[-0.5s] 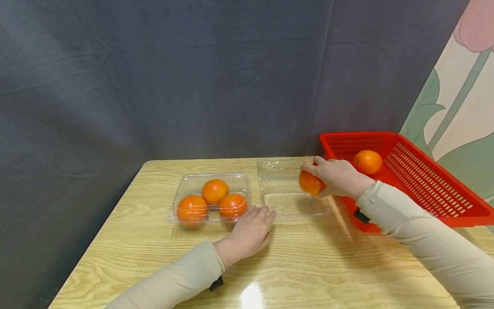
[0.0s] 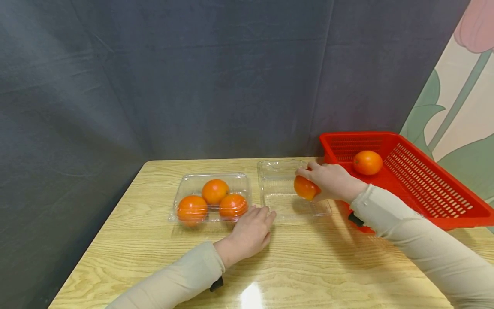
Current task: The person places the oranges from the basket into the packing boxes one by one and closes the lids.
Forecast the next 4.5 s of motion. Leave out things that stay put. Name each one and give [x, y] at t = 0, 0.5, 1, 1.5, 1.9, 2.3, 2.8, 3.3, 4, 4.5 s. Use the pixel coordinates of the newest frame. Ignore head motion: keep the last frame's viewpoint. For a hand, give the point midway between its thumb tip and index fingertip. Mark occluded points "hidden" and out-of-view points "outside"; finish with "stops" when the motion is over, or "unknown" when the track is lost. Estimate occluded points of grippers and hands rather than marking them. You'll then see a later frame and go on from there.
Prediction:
orange: [307, 185] [304, 189] [300, 192] [296, 195] [291, 199] [289, 201] [286, 201] [283, 201] [279, 201] [279, 201]
right hand: [310, 188] [307, 191] [303, 193] [300, 196] [295, 200] [292, 201] [288, 203] [285, 203] stops

